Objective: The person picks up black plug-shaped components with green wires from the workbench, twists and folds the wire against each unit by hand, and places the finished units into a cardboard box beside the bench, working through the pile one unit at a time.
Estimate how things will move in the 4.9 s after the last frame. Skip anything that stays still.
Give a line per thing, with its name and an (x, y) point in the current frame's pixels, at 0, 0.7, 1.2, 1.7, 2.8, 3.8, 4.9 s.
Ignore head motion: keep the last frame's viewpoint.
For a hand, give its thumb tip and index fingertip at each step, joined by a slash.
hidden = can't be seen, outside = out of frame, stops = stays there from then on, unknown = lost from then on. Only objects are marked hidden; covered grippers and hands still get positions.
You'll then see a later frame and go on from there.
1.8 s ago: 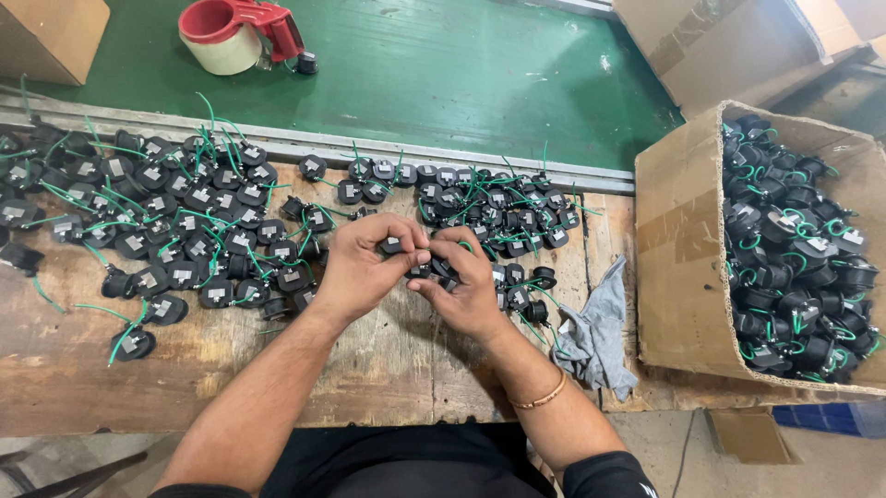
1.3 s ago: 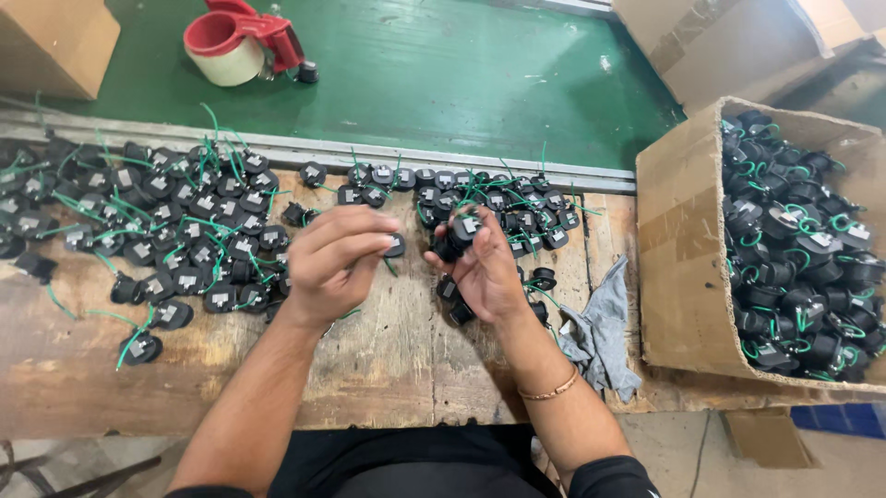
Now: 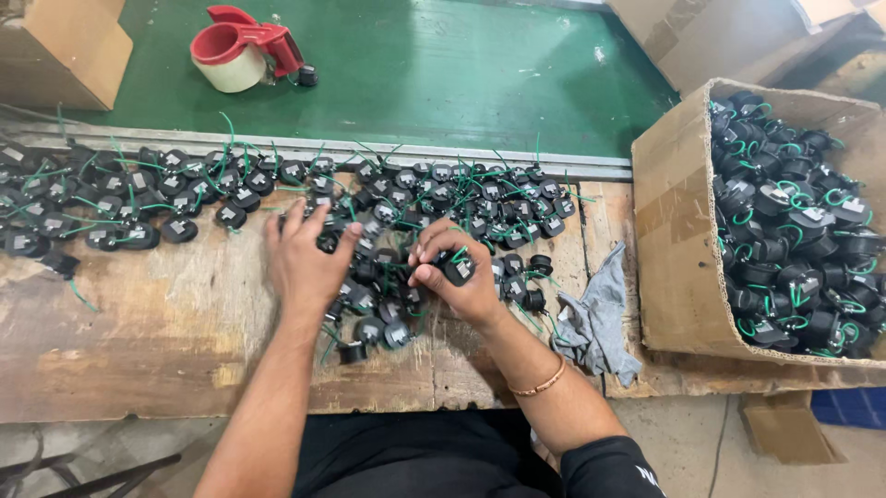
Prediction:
black plug unit with green wire: (458, 268) (462, 280) (457, 293) (450, 298) (444, 307) (448, 302) (448, 321)
heap of black plug units: (367, 290) (385, 297) (379, 305) (368, 309) stops
heap of black plug units: (118, 191) (118, 191) (118, 191) hidden (262, 254) (212, 249) (212, 249)
left hand: (358, 230)/(321, 206) (407, 254)/(393, 221) (399, 248)/(396, 217) unknown
right hand: (419, 268)/(426, 261) (419, 278)/(430, 273) (416, 290)/(426, 284) (410, 293)/(421, 288) (404, 303)/(415, 297) (413, 297)/(420, 290) (411, 317)/(420, 309)

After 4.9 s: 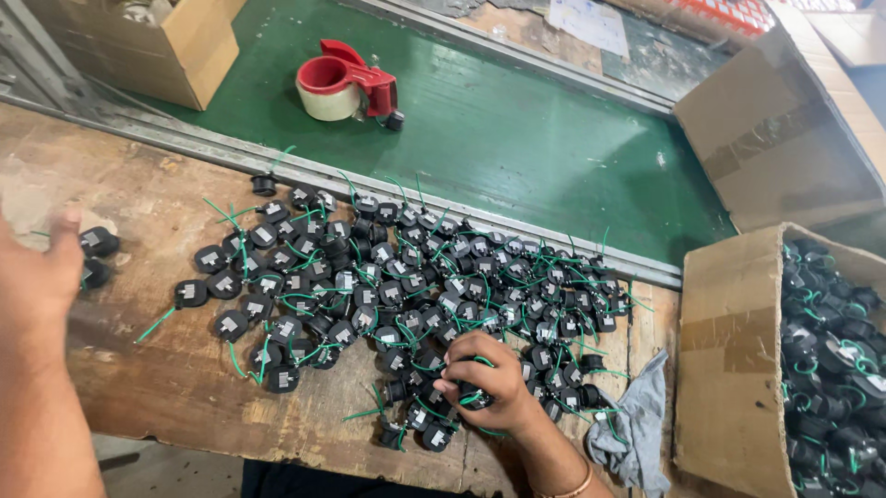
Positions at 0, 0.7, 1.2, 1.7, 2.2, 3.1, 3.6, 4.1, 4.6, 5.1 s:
black plug unit with green wire: (475, 394) (480, 385) (488, 359) (478, 373) (501, 355) (492, 346) (470, 356) (506, 307) (497, 318) (494, 321)
black plug unit with green wire: hidden hidden hidden hidden (351, 289) (463, 326) (447, 336) (536, 300) (527, 305) (523, 309)
right hand: (437, 381)/(450, 376) (441, 370)/(453, 367) (452, 341)/(463, 338) (443, 352)/(455, 352) (464, 359)/(470, 301) (443, 349)/(467, 309) (425, 360)/(451, 319) (565, 316)/(532, 285) (526, 319)/(523, 287) (519, 324)/(517, 289)

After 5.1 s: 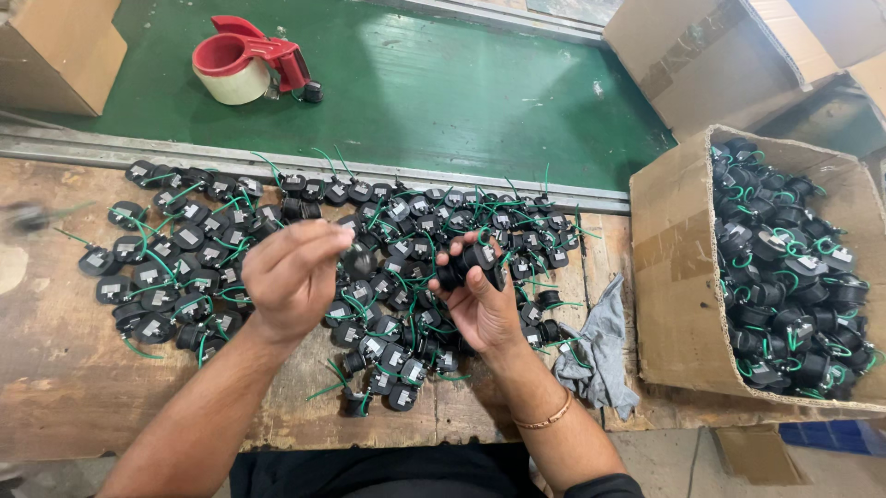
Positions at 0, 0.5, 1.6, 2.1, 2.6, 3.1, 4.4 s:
black plug unit with green wire: (453, 275) (452, 297) (473, 309) (474, 311) (496, 293) (640, 291) hidden
black plug unit with green wire: (479, 259) (424, 277) (441, 291) (444, 292) (467, 273) (640, 257) hidden
black plug unit with green wire: (360, 260) (394, 311) (415, 317) (416, 315) (434, 293) (595, 273) hidden
left hand: (337, 235)/(345, 236) (380, 283)/(379, 282) (417, 307)/(408, 278) (416, 304)/(407, 289) (406, 302)/(398, 287) (387, 267)/(380, 246) (330, 257)/(345, 246)
right hand: (476, 273)/(471, 240) (427, 309)/(412, 263) (435, 314)/(434, 275) (435, 314)/(437, 277) (457, 294)/(462, 256) (624, 285)/(638, 236) (560, 319)/(569, 308)

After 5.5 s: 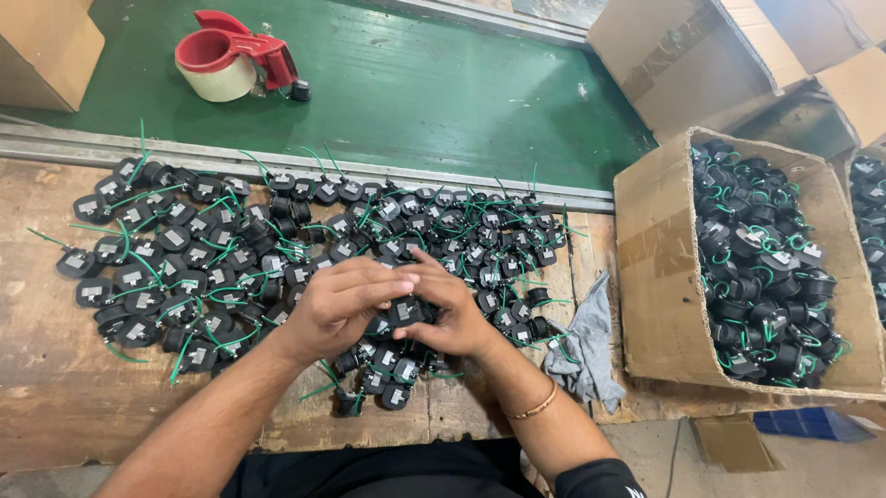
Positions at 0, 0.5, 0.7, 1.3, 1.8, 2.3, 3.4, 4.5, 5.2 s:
black plug unit with green wire: (404, 313) (402, 303) (411, 292) (454, 264) (447, 264) (448, 271) (425, 303) hidden hidden
black plug unit with green wire: hidden hidden hidden hidden hidden (360, 260) (395, 301) (437, 278) (406, 301)
left hand: (389, 299)/(405, 287) (397, 290)/(390, 282) (387, 279)/(382, 267) (364, 255)/(354, 239) (350, 262)/(350, 251) (349, 256)/(355, 248) (395, 293)/(383, 280) (362, 269)/(373, 260) (380, 297)/(385, 293)
right hand: (396, 335)/(396, 288) (389, 322)/(392, 280) (396, 310)/(403, 271) (428, 268)/(454, 224) (426, 270)/(432, 233) (418, 277)/(424, 240) (397, 311)/(397, 282) (426, 298)/(435, 260) (388, 335)/(383, 288)

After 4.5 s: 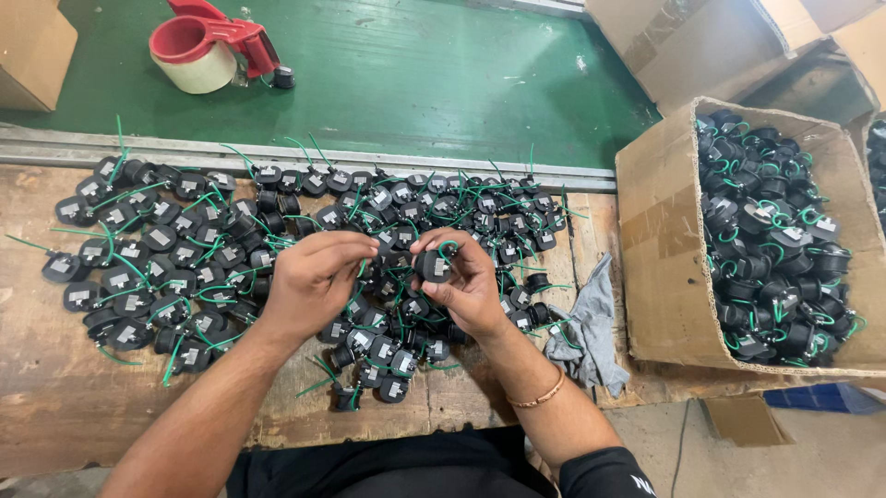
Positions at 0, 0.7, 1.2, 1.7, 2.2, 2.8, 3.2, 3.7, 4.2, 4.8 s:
black plug unit with green wire: (435, 266) (404, 290) (418, 296) (420, 288) (421, 290) (431, 272) (439, 258) (427, 271) hidden hidden
black plug unit with green wire: hidden (374, 317) (387, 297) (389, 288) (390, 291) (442, 248) (468, 251) (455, 280) (426, 309) (427, 309)
black plug unit with green wire: hidden hidden hidden hidden hidden hidden hidden (380, 293) (392, 308) (391, 303)
left hand: (359, 260)/(368, 250) (377, 288)/(382, 283) (378, 293)/(384, 279) (389, 288)/(379, 278) (378, 274)/(365, 267) (383, 291)/(380, 262) (370, 271)/(370, 263) (369, 281)/(360, 276) (386, 302)/(388, 290) (389, 293)/(378, 283)
right hand: (425, 286)/(432, 248) (388, 325)/(381, 278) (392, 319)/(389, 282) (396, 304)/(395, 270) (402, 305)/(398, 271) (440, 270)/(442, 229) (450, 271)/(457, 240) (414, 296)/(412, 259) (392, 327)/(391, 289) (394, 316)/(397, 281)

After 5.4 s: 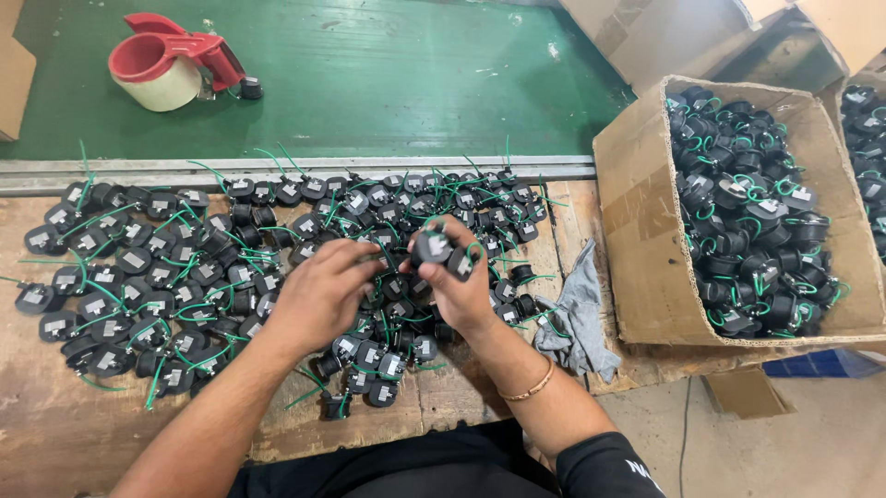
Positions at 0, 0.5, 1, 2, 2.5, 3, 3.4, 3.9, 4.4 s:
black plug unit with green wire: (462, 263) (459, 254) (429, 297) (425, 307) (459, 274) (533, 288) (746, 253) hidden hidden
black plug unit with green wire: (433, 246) (439, 231) (401, 283) (402, 288) (440, 252) (520, 262) (720, 235) hidden hidden
black plug unit with green wire: hidden (343, 261) (373, 309) (374, 299) (408, 269) (483, 274) (693, 226) hidden hidden
left hand: (365, 287)/(374, 267) (330, 261)/(337, 253) (354, 285)/(357, 282) (369, 280)/(349, 279) (380, 296)/(362, 264) (377, 303)/(371, 272) (366, 298)/(363, 271) (361, 297)/(358, 273) (380, 301)/(371, 271)
right hand: (423, 270)/(429, 230) (427, 259)/(427, 214) (389, 316)/(383, 276) (390, 310)/(391, 272) (418, 288)/(426, 238) (488, 295)/(510, 240) (684, 254)/(706, 210) (796, 114)/(836, 67) (697, 238)/(712, 244)

